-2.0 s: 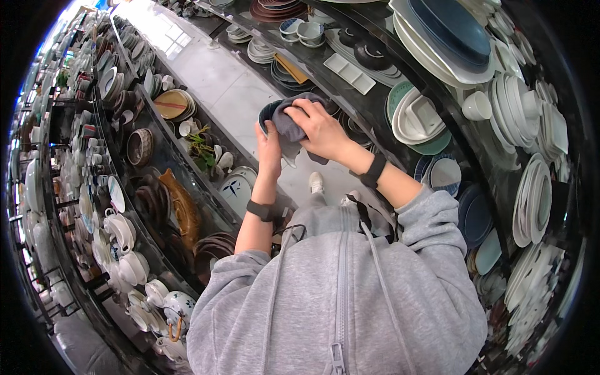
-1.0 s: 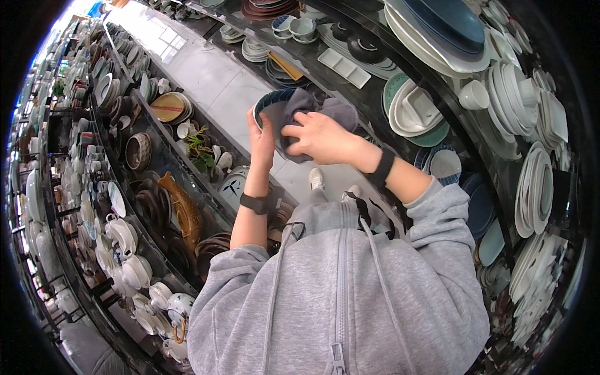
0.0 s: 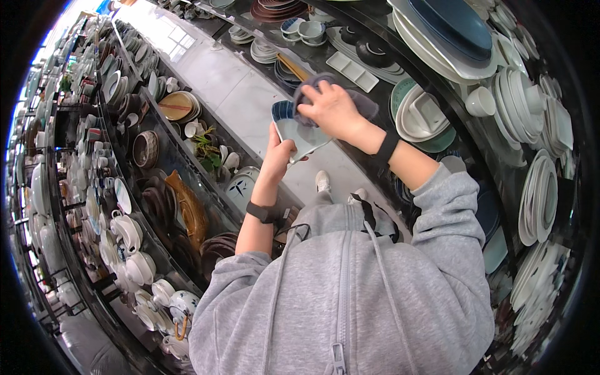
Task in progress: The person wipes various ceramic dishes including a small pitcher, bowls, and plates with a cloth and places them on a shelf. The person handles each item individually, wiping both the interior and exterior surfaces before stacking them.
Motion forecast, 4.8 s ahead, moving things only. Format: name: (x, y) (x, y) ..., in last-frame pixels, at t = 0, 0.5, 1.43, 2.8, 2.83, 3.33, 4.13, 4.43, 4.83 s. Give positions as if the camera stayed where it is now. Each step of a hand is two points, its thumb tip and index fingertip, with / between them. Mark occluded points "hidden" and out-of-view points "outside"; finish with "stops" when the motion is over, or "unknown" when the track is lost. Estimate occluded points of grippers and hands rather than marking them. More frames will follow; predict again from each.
gray wiping cloth: (319, 96) (301, 115) (305, 121) (320, 145) (321, 146) (332, 121) (308, 113) (292, 128) (312, 130)
small white curved bowl with blue striped edge: (298, 130) (291, 133) (283, 120) (309, 160) (309, 160) (298, 133) (285, 129) (267, 122) (271, 124)
left hand: (293, 145)/(284, 116) (285, 146)/(273, 114) (284, 141)/(267, 112) (294, 166)/(295, 155) (294, 167)/(294, 155) (296, 150)/(286, 144) (289, 141)/(281, 135) (271, 127)/(267, 125) (259, 125)/(258, 123)
right hand: (315, 114)/(309, 109) (319, 126)/(297, 120) (311, 141)/(297, 133) (339, 159)/(333, 156) (339, 158)/(331, 152) (334, 133)/(332, 105) (320, 134)/(301, 115) (308, 149)/(290, 131) (318, 151)/(305, 135)

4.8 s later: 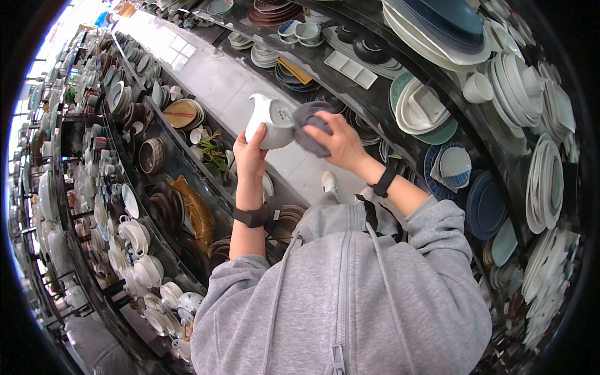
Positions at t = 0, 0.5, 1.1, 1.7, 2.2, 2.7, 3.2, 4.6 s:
gray wiping cloth: (311, 127) (323, 148) (313, 118) (303, 127) (296, 128) (315, 126) (334, 142) (359, 99)
small white curved bowl with blue striped edge: (271, 123) (280, 122) (284, 138) (273, 130) (270, 124) (276, 121) (303, 115) outside
left hand: (259, 124)/(259, 123) (265, 136)/(263, 128) (277, 159)/(269, 149) (275, 147)/(268, 141) (271, 139)/(266, 133) (272, 137)/(266, 133) (303, 140)/(295, 132) outside
right hand: (319, 147)/(304, 132) (319, 141)/(309, 114) (315, 130)/(298, 105) (313, 150)/(302, 128) (306, 152)/(293, 131) (323, 144)/(309, 128) (339, 152)/(333, 116) (356, 114)/(368, 75)

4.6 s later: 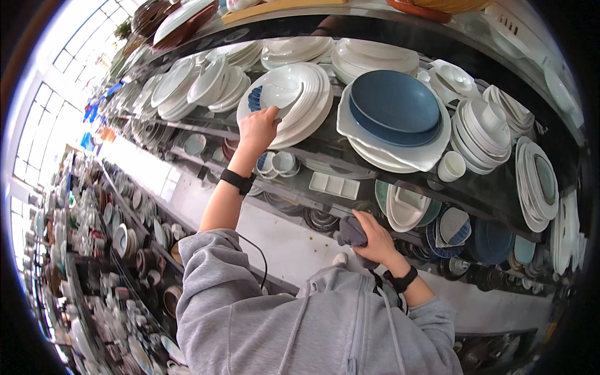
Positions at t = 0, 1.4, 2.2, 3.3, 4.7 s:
gray wiping cloth: (353, 234) (358, 243) (453, 294) (464, 289) (466, 290)
shallow white spiral dish with blue striped edge: (455, 226) (455, 226) (455, 226) (448, 225) (459, 240)
left hand: (280, 122)/(272, 118) (283, 106)/(283, 93) (439, 244)/(441, 236) (440, 246)/(442, 244) (446, 260)/(456, 253)
right hand: (355, 247)/(354, 210) (358, 258)/(364, 224) (450, 301)/(456, 281) (461, 289)/(470, 271) (467, 286)/(474, 271)

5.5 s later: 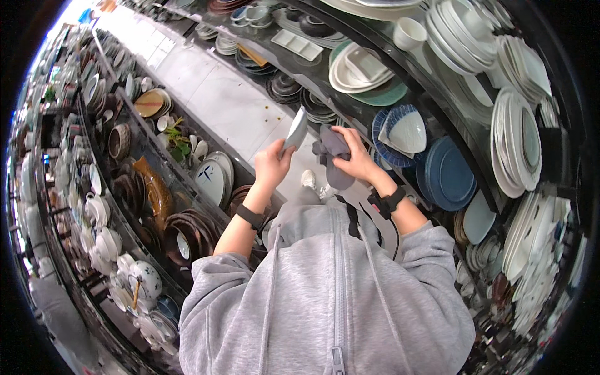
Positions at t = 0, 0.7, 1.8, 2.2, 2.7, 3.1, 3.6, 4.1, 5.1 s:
gray wiping cloth: (334, 155) (214, 127) (257, 132) (215, 130) (236, 141) (240, 141) (238, 118) (256, 118) (238, 119)
shallow white spiral dish with blue striped edge: (296, 130) (219, 149) (213, 148) (215, 160) (209, 151) (216, 151) (226, 150) (224, 137) (231, 144)
left hand: (292, 147)/(285, 146) (212, 143)/(214, 137) (212, 171)/(211, 166) (216, 166)/(215, 161) (209, 161)/(210, 158) (218, 159)/(218, 157) (240, 168)/(235, 163) (238, 163)/(235, 150) (207, 153)/(217, 140)
right hand: (335, 158)/(334, 128) (230, 143)/(207, 130) (247, 122)/(232, 112) (240, 146)/(216, 139) (250, 158)/(228, 147) (253, 155)/(233, 142) (258, 136)/(230, 113) (263, 143)/(252, 139) (245, 132)/(230, 105)

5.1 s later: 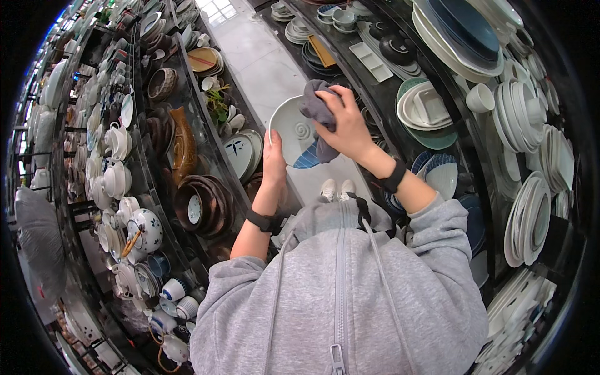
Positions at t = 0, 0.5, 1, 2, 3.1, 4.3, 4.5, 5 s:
gray wiping cloth: (319, 111) (299, 130) (309, 105) (302, 109) (298, 110) (279, 166) (306, 116) (308, 107)
shallow white spiral dish with blue striped edge: (298, 131) (295, 117) (276, 118) (273, 144) (281, 145) (271, 140) (269, 144) (278, 145)
left hand: (270, 129)/(281, 121) (261, 124)/(277, 116) (247, 122)/(254, 111) (249, 145)/(250, 135) (255, 147)/(259, 136) (241, 147)/(250, 135) (240, 146)/(246, 135) (248, 147)/(255, 136)
right hand: (319, 126)/(318, 95) (299, 150)/(278, 138) (316, 132)/(298, 122) (311, 125)/(298, 105) (307, 117)/(298, 99) (295, 173)/(268, 163) (316, 128)/(298, 115) (314, 118)/(300, 105)

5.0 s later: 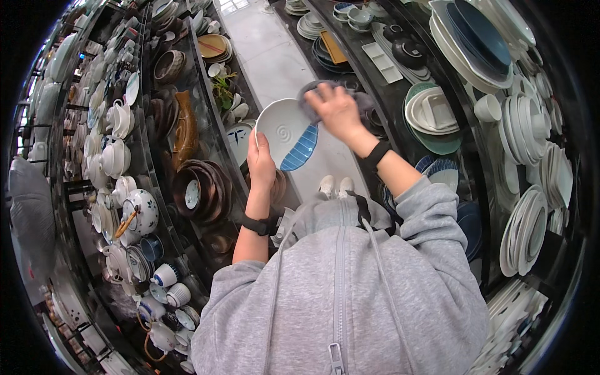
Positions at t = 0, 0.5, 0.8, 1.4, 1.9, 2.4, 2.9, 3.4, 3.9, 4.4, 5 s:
gray wiping cloth: (319, 99) (290, 126) (333, 108) (377, 160) (400, 131) (392, 81) (382, 75) outside outside outside outside
shallow white spiral dish with blue striped edge: (286, 134) (293, 134) (300, 137) (343, 125) (376, 85) (374, 18) outside outside outside outside outside
left hand: (256, 133)/(263, 123) (267, 129)/(274, 121) (273, 130)/(277, 123) (315, 109)/(318, 107) (350, 83)/(348, 77) (345, 9)/(348, 7) outside outside outside outside outside
right hand: (324, 111)/(311, 97) (299, 132)/(281, 122) (339, 117)/(332, 94) (365, 128)/(362, 118) (398, 96)/(395, 89) (395, 63)/(396, 62) (385, 57)/(392, 59) outside outside outside outside

